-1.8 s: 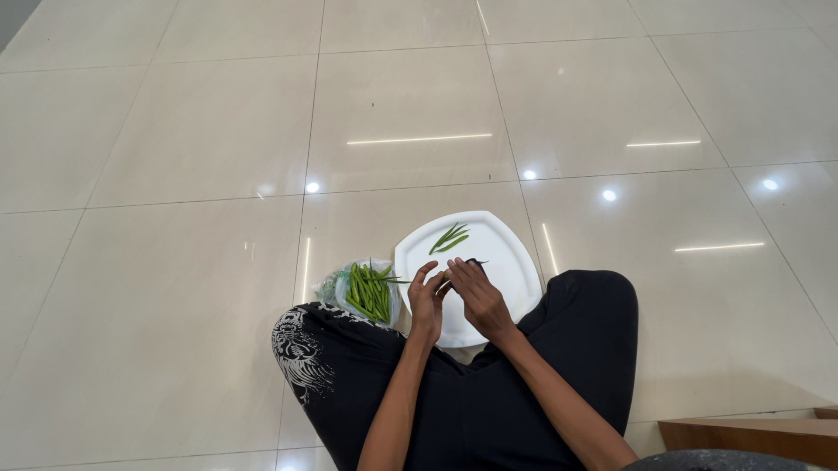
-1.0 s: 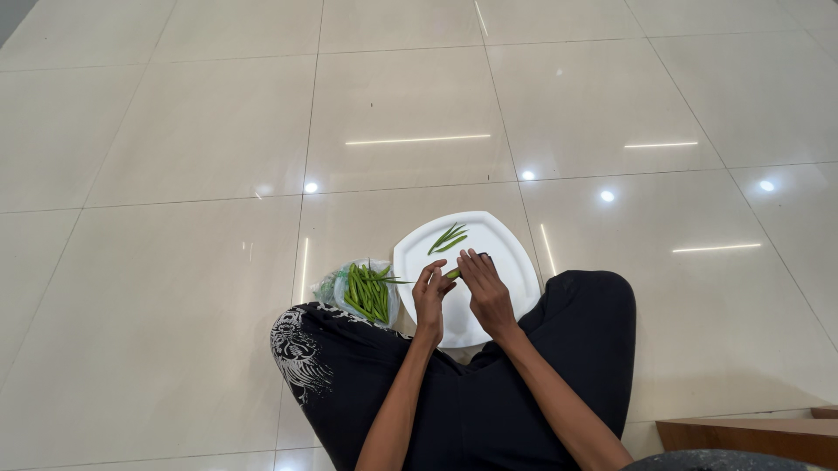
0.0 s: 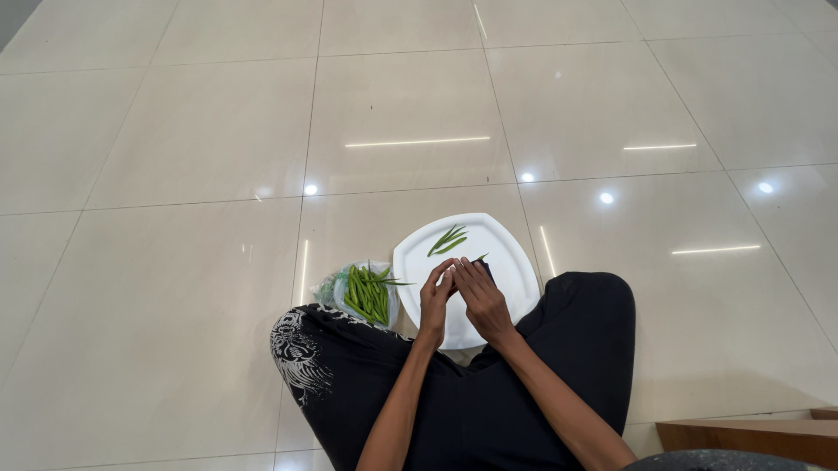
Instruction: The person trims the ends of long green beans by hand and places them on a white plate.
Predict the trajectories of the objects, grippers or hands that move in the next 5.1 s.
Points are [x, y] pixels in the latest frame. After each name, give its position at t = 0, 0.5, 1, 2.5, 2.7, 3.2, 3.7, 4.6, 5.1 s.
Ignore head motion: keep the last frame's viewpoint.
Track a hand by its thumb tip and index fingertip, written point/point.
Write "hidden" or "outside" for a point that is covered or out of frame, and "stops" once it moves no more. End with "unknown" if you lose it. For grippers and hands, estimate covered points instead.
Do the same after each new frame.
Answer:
single green bean: [460, 270] [457, 273] [469, 267] [422, 277] [427, 274] [535, 257] [548, 256] [481, 274] [480, 272]
small dark blue cloth: [481, 271] [473, 271] [465, 272] [414, 289] [419, 286] [535, 259] [550, 257] [510, 266] [500, 270]
left hand: [448, 272]/[455, 260] [443, 273]/[447, 257] [434, 269]/[446, 257] [394, 274]/[405, 264] [409, 272]/[411, 261] [521, 257]/[523, 245] [536, 262]/[530, 245] [455, 268]/[469, 260] [457, 268]/[471, 257]
right hand: [474, 286]/[455, 266] [470, 284]/[453, 265] [467, 290]/[444, 272] [424, 296]/[403, 276] [430, 291]/[412, 272] [553, 274]/[527, 253] [561, 266]/[536, 252] [505, 283]/[488, 260] [507, 282]/[492, 259]

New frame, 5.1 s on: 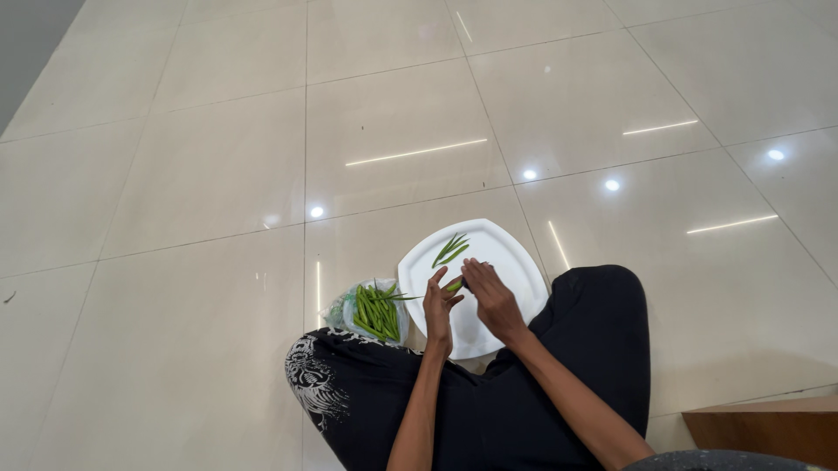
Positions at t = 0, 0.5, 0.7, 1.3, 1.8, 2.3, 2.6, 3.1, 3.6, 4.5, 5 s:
left hand: [432, 280]/[447, 267] [434, 280]/[449, 265] [438, 281]/[452, 268] [434, 281]/[452, 269] [450, 283]/[447, 268] [441, 291]/[443, 273] [444, 291]/[449, 273] [437, 284]/[451, 271] [424, 279]/[445, 267] [439, 281]/[446, 268] [437, 284]/[439, 270]
right hand: [483, 288]/[464, 267] [480, 290]/[459, 269] [482, 291]/[462, 271] [478, 294]/[457, 276] [488, 288]/[472, 263] [479, 290]/[464, 268] [472, 297]/[449, 278] [477, 295]/[452, 275] [475, 291]/[450, 272] [469, 295]/[444, 278] [468, 295]/[443, 280]

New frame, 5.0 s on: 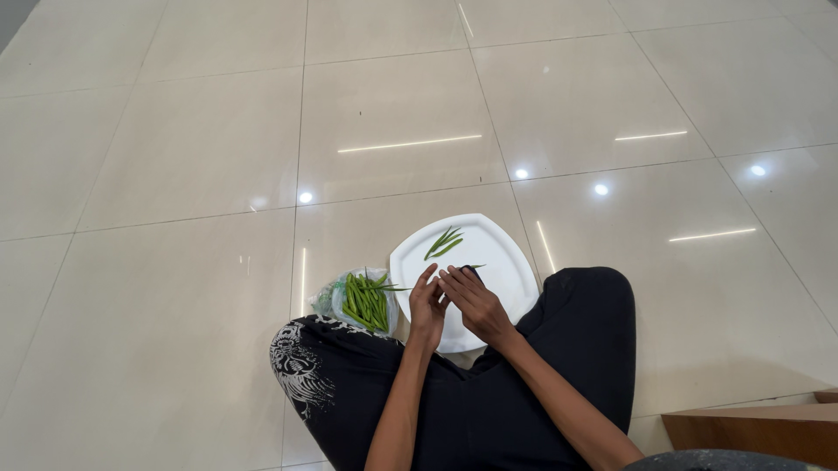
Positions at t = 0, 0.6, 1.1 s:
single green bean: [456, 275] [456, 273] [447, 247]
left hand: [435, 279]/[437, 265] [443, 277]/[445, 268] [434, 254]/[433, 247]
right hand: [467, 291]/[444, 275] [488, 280]/[478, 248] [484, 287]/[480, 255]

